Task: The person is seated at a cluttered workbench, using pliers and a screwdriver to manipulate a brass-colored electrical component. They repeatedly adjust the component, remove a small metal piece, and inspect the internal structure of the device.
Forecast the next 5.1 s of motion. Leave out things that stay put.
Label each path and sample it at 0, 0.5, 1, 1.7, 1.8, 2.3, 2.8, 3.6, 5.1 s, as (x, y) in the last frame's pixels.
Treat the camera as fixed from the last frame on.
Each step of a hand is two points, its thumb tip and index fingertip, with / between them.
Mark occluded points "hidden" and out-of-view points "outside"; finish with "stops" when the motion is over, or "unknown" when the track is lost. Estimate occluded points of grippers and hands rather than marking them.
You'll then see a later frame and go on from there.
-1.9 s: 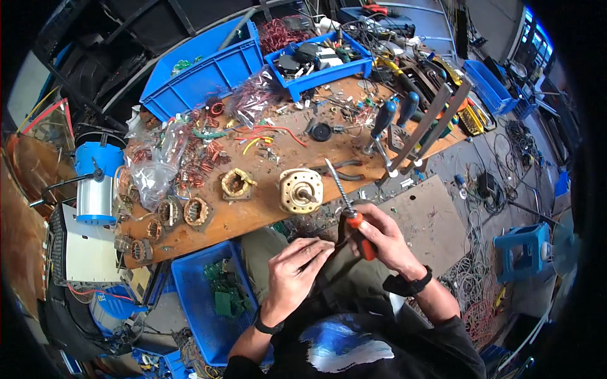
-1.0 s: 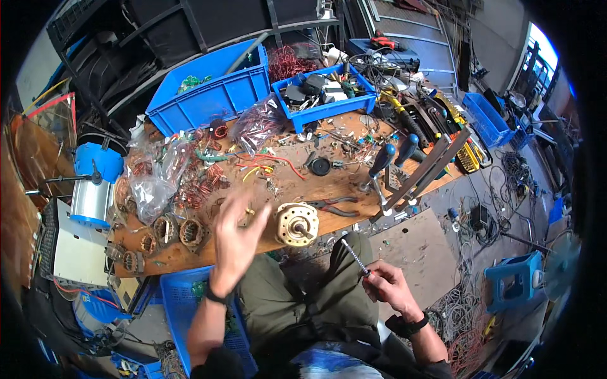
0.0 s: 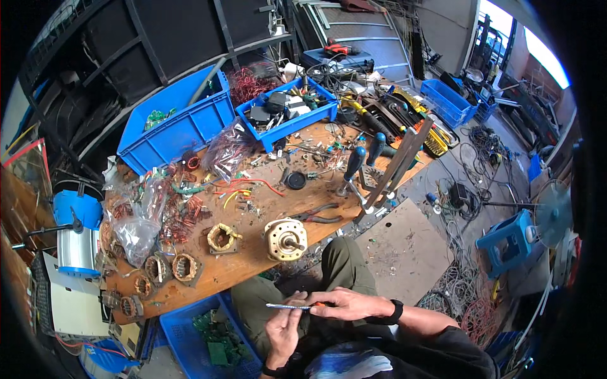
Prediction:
orange and black screwdriver: (314, 307) (317, 310) (329, 302) (347, 285) (348, 284) (343, 285) (338, 292) (344, 292) (338, 301)
left hand: (297, 307)/(301, 300) (289, 306)/(297, 299) (236, 305)/(244, 297) (320, 299)/(323, 288) (321, 299)/(323, 287) (317, 299)/(316, 287) (316, 303)/(321, 291) (319, 302)/(324, 289) (322, 308)/(327, 296)
right hand: (313, 312)/(303, 306) (319, 313)/(315, 310) (330, 308)/(330, 303) (351, 293)/(340, 279) (353, 291)/(344, 276) (351, 294)/(344, 280) (347, 300)/(340, 286) (351, 302)/(347, 286) (338, 310)/(335, 297)

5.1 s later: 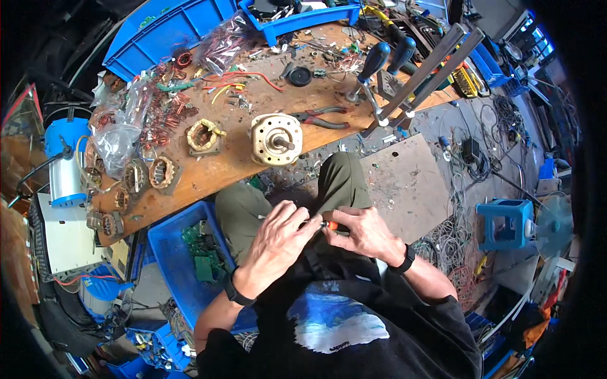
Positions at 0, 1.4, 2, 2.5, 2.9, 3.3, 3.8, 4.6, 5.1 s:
orange and black screwdriver: (329, 226) (197, 205) (155, 105) (172, 100) (194, 95) (207, 128) (152, 175) (157, 134) (269, 167)
red and grey needle-nose pliers: (319, 117) (319, 117) (319, 117) (319, 117) (319, 117) (319, 117) (319, 117) (323, 119) (335, 98)
left hand: (310, 231)/(318, 218) (228, 199)/(232, 200) (151, 89)/(195, 102) (176, 85)/(210, 97) (213, 76)/(231, 96) (237, 108)/(237, 111) (143, 167)/(172, 155) (154, 118)/(186, 126) (281, 163)/(267, 144)
right hand: (328, 237)/(327, 220) (350, 187)/(349, 158) (351, 156)/(350, 141) (345, 154)/(344, 142) (346, 160)/(346, 148) (312, 173)/(315, 153) (302, 170)/(313, 121) (320, 141)/(316, 99) (338, 106)/(339, 101)

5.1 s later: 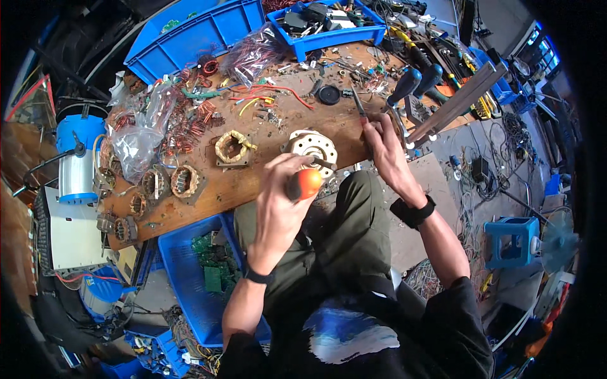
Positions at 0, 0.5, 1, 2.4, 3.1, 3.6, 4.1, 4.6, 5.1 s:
orange and black screwdriver: (303, 184) (293, 173) (283, 177) hidden hidden hidden hidden (285, 171) (280, 177)
red and grey needle-nose pliers: (364, 118) (379, 174) (357, 163) (405, 215) (416, 225) (413, 225) (401, 213) (371, 199) (362, 194)
brass-colored motor with shaft: (313, 154) (311, 156) (307, 156) (305, 144) hidden hidden (309, 154) (302, 153) (299, 156)
left hand: (314, 181)/(304, 161) (309, 170)/(302, 156) (305, 171)/(298, 158) (301, 159)/(272, 144) (296, 157)/(271, 147) (293, 158)/(274, 145) (318, 165)/(297, 159) (302, 167)/(289, 153) (296, 168)/(288, 151)
right hand: (367, 127)/(368, 122) (380, 206)/(369, 184) (373, 166)/(369, 151) (401, 222)/(413, 208) (409, 232)/(422, 222) (407, 230)/(419, 221) (400, 223)/(410, 211) (379, 213)/(382, 192) (367, 206)/(372, 185)

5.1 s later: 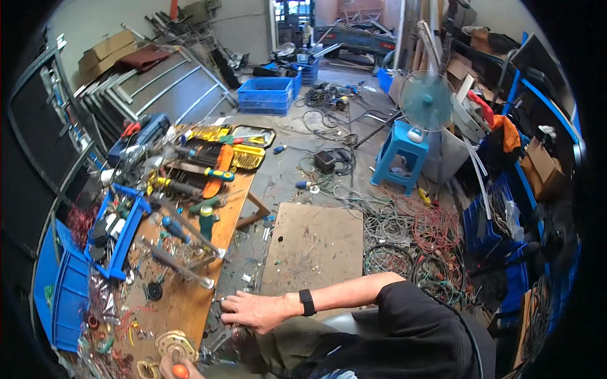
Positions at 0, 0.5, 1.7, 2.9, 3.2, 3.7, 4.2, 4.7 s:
orange and black screwdriver: (179, 370) (197, 366) (170, 355) (171, 358) (180, 357) (180, 359) (175, 356) (175, 352)
red and grey needle-nose pliers: (227, 334) (205, 322) (186, 326) (189, 329) (193, 328) (186, 327) stops
left hand: (181, 356)/(166, 353) (188, 356)/(184, 365) (172, 351)/(164, 346) (174, 352)/(168, 352) (182, 355)/(175, 356) (184, 353)/(174, 350) (183, 355)/(164, 346) (181, 354)/(162, 344)
right hand: (244, 332)/(229, 320) (218, 317)/(204, 313) (188, 314)/(178, 312) (198, 318)/(183, 313) (206, 318)/(192, 312) (193, 311)/(183, 309) (191, 314)/(179, 311) (187, 312)/(176, 311)

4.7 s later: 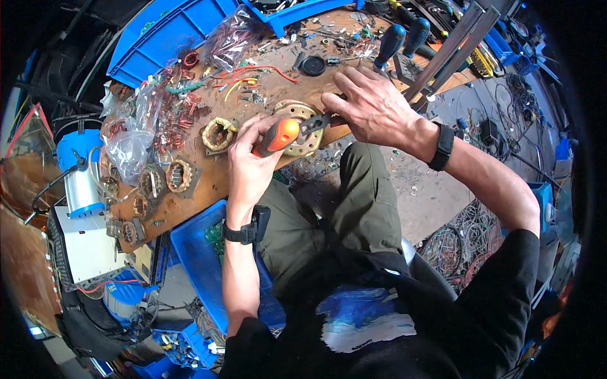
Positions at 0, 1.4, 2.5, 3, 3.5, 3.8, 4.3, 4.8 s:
orange and black screwdriver: (278, 136) (242, 152) (167, 152) (188, 171) (206, 176) (273, 214) (195, 213) (201, 209)
red and grey needle-nose pliers: (322, 121) (330, 123) (338, 123) (337, 118) (337, 118) (339, 119) (338, 122) (343, 120)
left hand: (282, 144)/(272, 118) (255, 146)/(256, 137) (121, 194)/(157, 119) (148, 208)/(184, 140) (210, 172)/(230, 150) (299, 219)/(283, 187) (178, 245)/(208, 200) (195, 245)/(226, 195)
right hand: (345, 109)/(335, 97) (354, 114)/(347, 105) (360, 118)/(349, 105) (354, 116)/(348, 103) (357, 115)/(348, 103) (357, 116)/(350, 103) stops

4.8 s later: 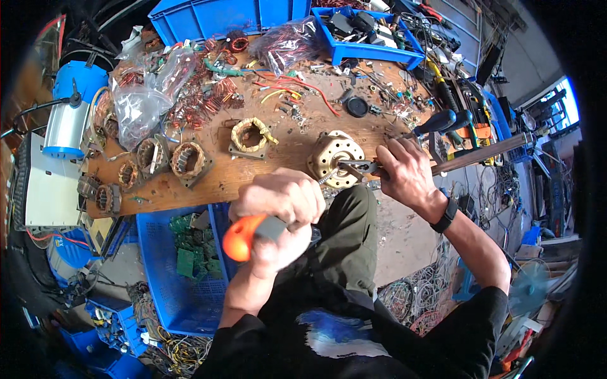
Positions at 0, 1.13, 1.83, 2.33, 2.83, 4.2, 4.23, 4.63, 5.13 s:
orange and black screwdriver: (266, 227) (247, 186) (357, 262) (239, 257) (272, 200) (285, 183) stops
red and grey needle-nose pliers: (368, 168) (368, 166) (363, 166) (360, 169) (393, 182) (361, 198) stops
left hand: (260, 269)/(292, 217) (198, 177)/(247, 166) (379, 281)/(364, 271) (233, 309)/(237, 240) (297, 178)/(281, 188) (316, 177)/(303, 176) stops
right hand: (382, 171)/(384, 158) (382, 166)/(383, 155) (379, 171)/(380, 159) (376, 174)/(378, 161) (394, 190)/(402, 178) (366, 218)/(358, 201) (365, 217)/(357, 201) (369, 220)/(366, 194) (367, 219)/(366, 195)

